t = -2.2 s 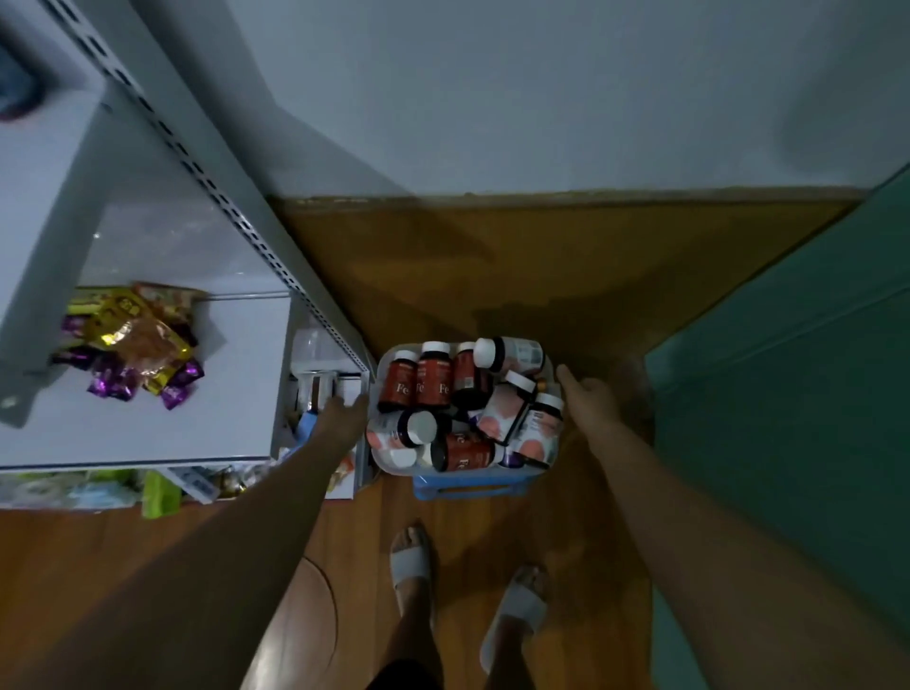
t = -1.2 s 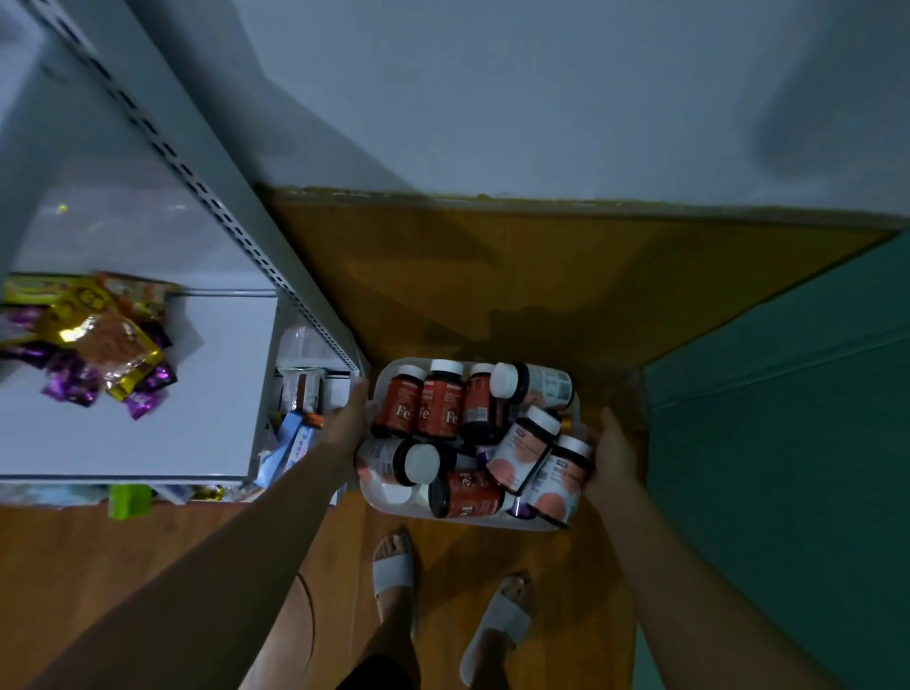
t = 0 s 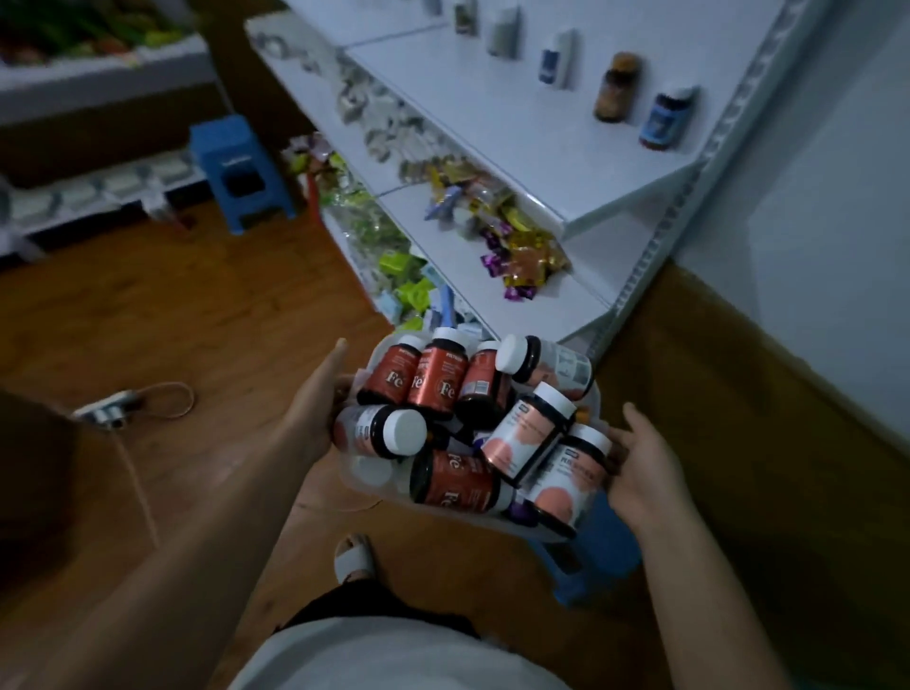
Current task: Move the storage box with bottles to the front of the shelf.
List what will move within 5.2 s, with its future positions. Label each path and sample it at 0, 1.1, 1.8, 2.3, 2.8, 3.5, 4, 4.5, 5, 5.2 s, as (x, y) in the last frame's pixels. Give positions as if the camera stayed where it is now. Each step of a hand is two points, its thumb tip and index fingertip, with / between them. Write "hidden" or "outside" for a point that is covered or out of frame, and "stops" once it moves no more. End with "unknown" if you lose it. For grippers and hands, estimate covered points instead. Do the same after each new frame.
clear plastic storage box: (469, 438) (191, 244) (138, 136) (103, 70) (130, 36) (138, 9) (176, 33) (192, 62) stops
black bottle with white and pink label: (380, 431) (140, 285) (106, 178) (72, 105) (96, 68) (116, 34) (157, 57) (177, 85) stops
black bottle with white and pink label: (570, 479) (280, 243) (217, 131) (177, 80) (195, 49) (192, 28) (222, 50) (236, 78) (241, 85) (244, 87)
black bottle with white and pink label: (546, 366) (218, 176) (155, 80) (126, 29) (147, 2) outside (192, 18) (207, 50) stops
black bottle with white and pink label: (528, 432) (235, 223) (176, 117) (143, 62) (163, 35) (169, 17) (202, 41) (218, 71) (221, 76) (223, 78)
red Fe bottle with white cap: (391, 371) (101, 218) (57, 107) (25, 31) outside outside outside (144, 13) stops
red Fe bottle with white cap: (483, 381) (200, 218) (144, 121) (116, 63) (135, 34) (151, 13) (183, 39) (200, 69) (204, 73) (206, 74)
red Fe bottle with white cap: (438, 371) (162, 225) (116, 131) (88, 68) (110, 37) (131, 14) (166, 40) (185, 71) stops
red Fe bottle with white cap: (461, 482) (211, 280) (164, 165) (124, 102) (149, 68) (152, 38) (190, 59) (207, 87) (210, 92) (211, 94)
left hand: (349, 341)/(380, 390) (60, 222)/(122, 259) (22, 120)/(86, 159) (12, 58)/(56, 90) (52, 29)/(83, 62) (95, 13)/(110, 28) (136, 35)/(145, 55) (155, 68)/(166, 90) (166, 77)/(172, 84) (168, 80)/(173, 89)
right hand: (621, 408)/(585, 425) (300, 197)/(293, 218) (226, 102)/(230, 123) (197, 56)/(196, 70) (206, 26)/(204, 45) (205, 9)/(199, 22) (227, 29)/(225, 48) (235, 58)/(236, 74) (241, 63)/(248, 84) (241, 66)/(248, 84)

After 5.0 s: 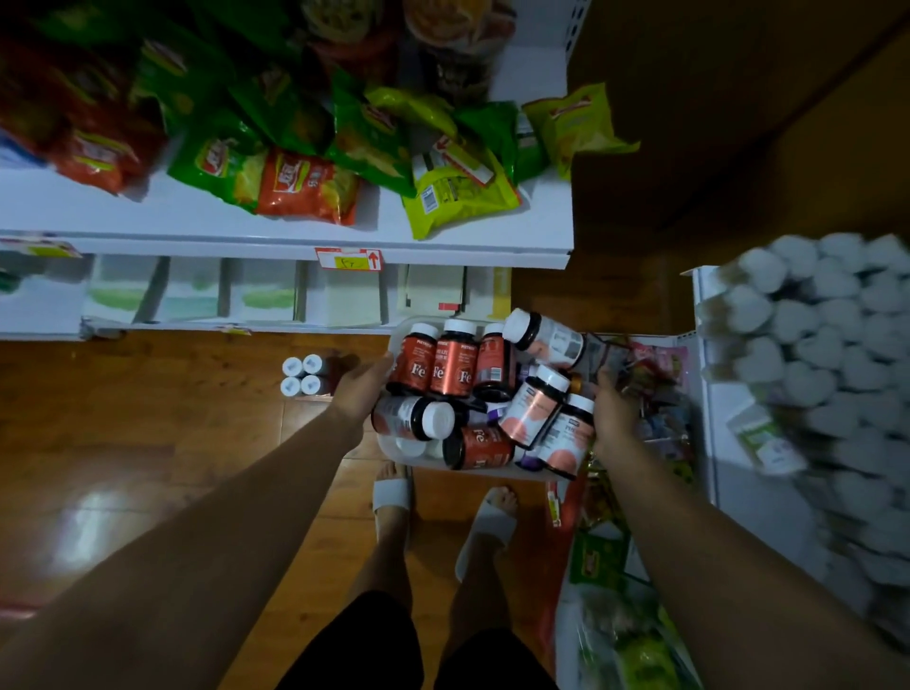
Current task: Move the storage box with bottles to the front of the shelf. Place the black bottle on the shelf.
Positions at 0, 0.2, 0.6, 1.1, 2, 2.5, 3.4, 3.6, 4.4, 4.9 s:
clear plastic storage box: (483, 400) (488, 399) (501, 426) stops
black bottle with white and pink label: (414, 417) (415, 417) (419, 418) (420, 419) (654, 228) hidden hidden hidden hidden hidden
black bottle with white and pink label: (567, 435) (571, 435) (569, 435) (571, 432) outside hidden hidden hidden hidden hidden
red Fe bottle with white cap: (414, 359) (415, 359) (423, 375) stops
left hand: (395, 357)/(400, 369) (396, 363)/(398, 367) (401, 391)/(388, 379) (416, 451)/(423, 387) (661, 147)/(706, 212) unknown
right hand: (605, 363)/(583, 391) (600, 368)/(582, 390) (594, 391)/(590, 395) (547, 435)/(568, 426) outside unknown

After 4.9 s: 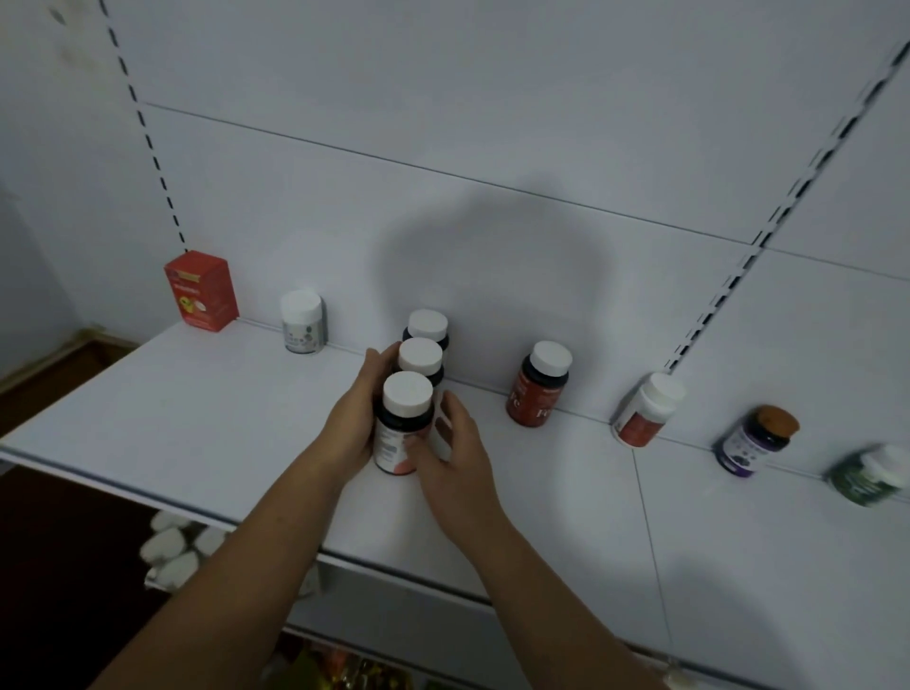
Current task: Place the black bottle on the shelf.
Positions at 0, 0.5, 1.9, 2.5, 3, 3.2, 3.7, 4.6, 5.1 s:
black bottle with white and pink label: outside outside outside outside outside outside outside (511, 482) (501, 436)
black bottle with white and pink label: outside outside outside outside outside outside (276, 648) (522, 434) (497, 377)
left hand: (377, 352)/(413, 349) (376, 354)/(411, 352) outside outside outside outside outside/(54, 643) (532, 479)/(506, 426) (512, 476)/(493, 414)
right hand: (412, 437)/(434, 393) (417, 427)/(425, 390) outside outside outside outside outside/(266, 622) (524, 455)/(534, 413) (509, 418)/(498, 396)

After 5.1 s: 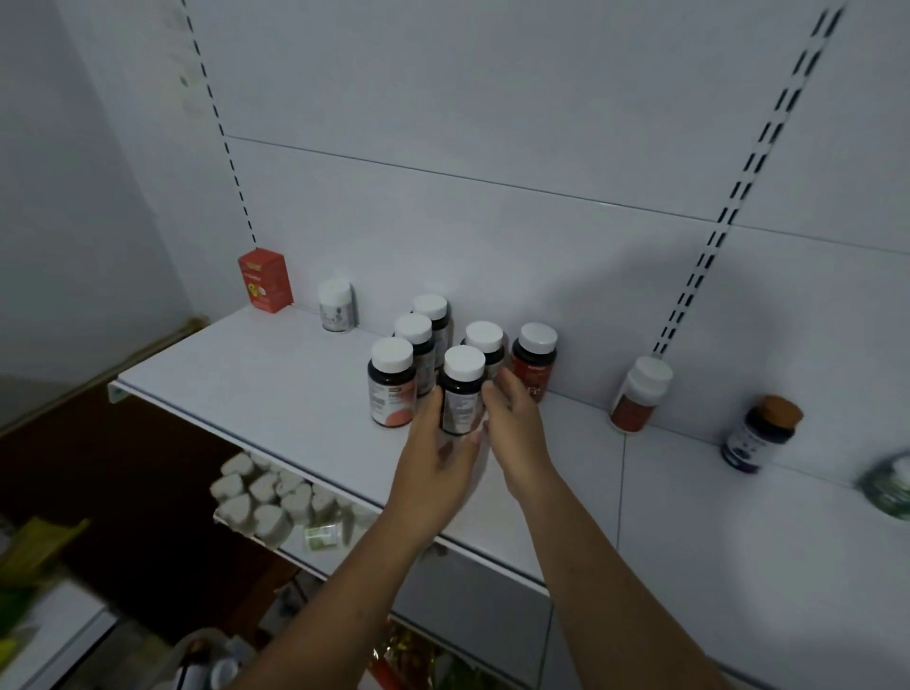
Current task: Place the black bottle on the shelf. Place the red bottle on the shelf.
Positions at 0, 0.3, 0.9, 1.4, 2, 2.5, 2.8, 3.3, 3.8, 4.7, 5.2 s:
black bottle with white and pink label: (461, 390) (462, 374) (454, 362) (453, 370) stops
black bottle with white and pink label: (483, 351) (475, 335) (470, 328) (472, 335) stops
red Fe bottle with white cap: outside outside outside outside outside outside outside outside outside (196, 516) (506, 513)
red Fe bottle with white cap: outside outside outside outside outside outside outside outside outside (289, 502) (607, 559)
left hand: (474, 430)/(458, 373) (485, 405)/(463, 367) (465, 383)/(459, 356) (443, 418)/(445, 399) (160, 634)/(93, 558) outside outside outside outside (144, 525)/(240, 470) (485, 500)/(530, 487)
right hand: (488, 386)/(481, 367) (474, 359)/(470, 347) (461, 365)/(463, 345) (454, 388)/(458, 369) (210, 619)/(209, 514) outside/(64, 686) outside outside outside (303, 519)/(303, 492) (608, 585)/(589, 534)

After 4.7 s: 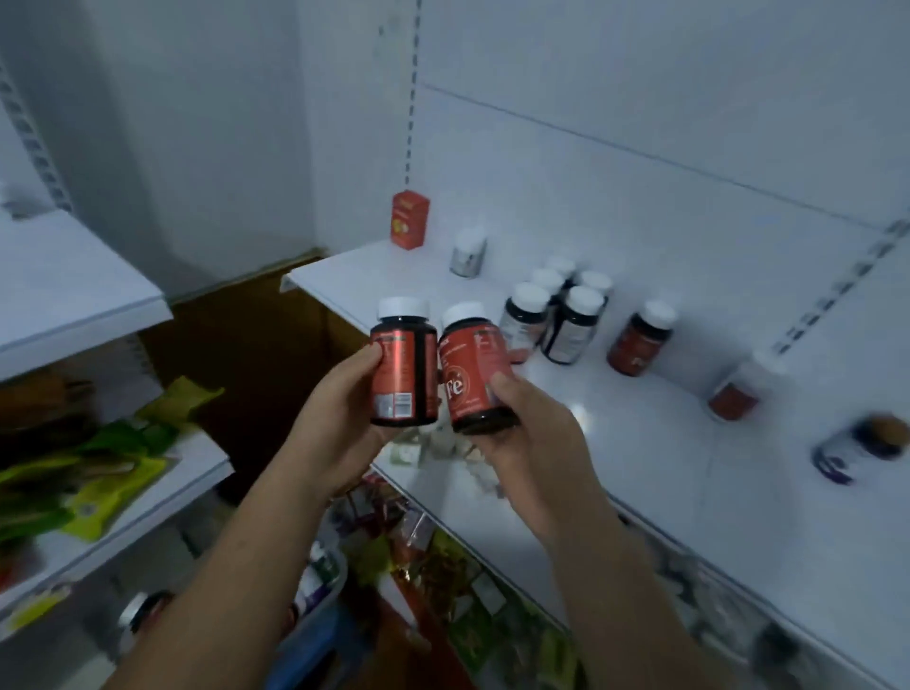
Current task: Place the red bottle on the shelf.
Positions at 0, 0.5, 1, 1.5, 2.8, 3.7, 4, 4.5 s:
red Fe bottle with white cap: (404, 364) (629, 425) (645, 433) (625, 422) (651, 352) (638, 340) stops
red Fe bottle with white cap: (475, 370) (716, 466) (738, 467) (706, 447) (625, 394) (612, 384) (612, 384) (604, 386)
left hand: (397, 348)/(427, 344) (628, 406)/(658, 411) (655, 422)/(664, 408) (622, 391)/(663, 414) (634, 328)/(657, 339) (607, 327)/(627, 326) (606, 326)/(625, 325) (608, 353)/(597, 323)
right hand: (490, 381)/(471, 372) (731, 483)/(706, 456) (753, 472)/(734, 462) (745, 459)/(697, 440) (653, 406)/(651, 360) (631, 391)/(640, 352) (631, 390)/(639, 351) (674, 378)/(697, 333)

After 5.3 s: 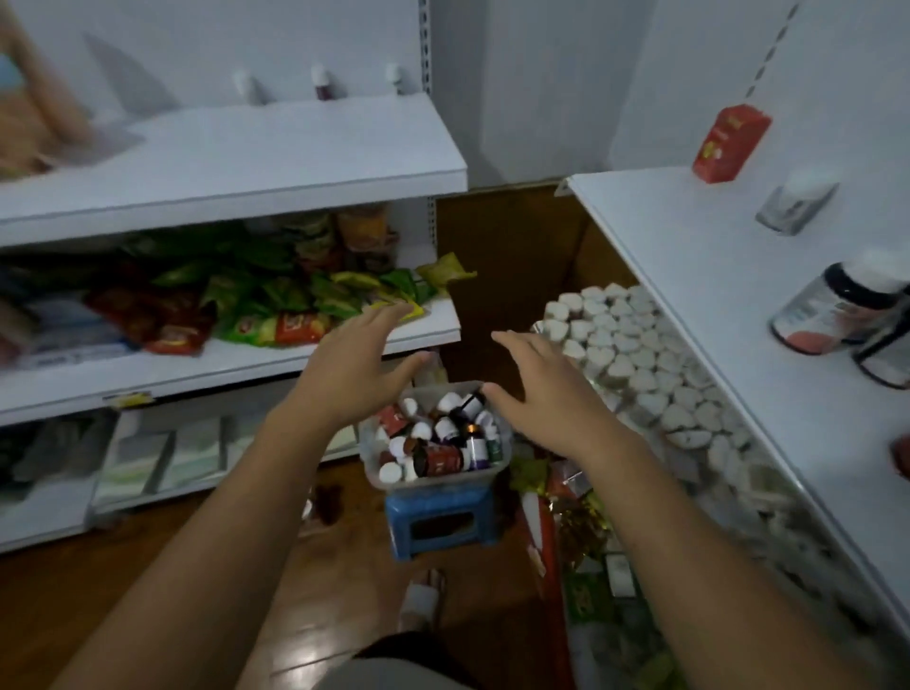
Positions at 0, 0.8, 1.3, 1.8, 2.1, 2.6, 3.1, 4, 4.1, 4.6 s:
red Fe bottle with white cap: (394, 418) (393, 417) (388, 407) (482, 269) (645, 285) outside outside outside outside outside
red Fe bottle with white cap: (441, 460) (431, 457) (434, 427) (525, 305) (764, 360) outside outside outside outside outside
left hand: (429, 350)/(413, 302) (381, 412)/(393, 389) (382, 406)/(387, 383) (478, 255)/(494, 241) (645, 260)/(663, 215) outside outside outside outside outside
right hand: (486, 379)/(496, 325) (422, 459)/(421, 432) (416, 431)/(427, 421) (521, 316)/(517, 298) (718, 399)/(789, 336) outside outside outside outside outside

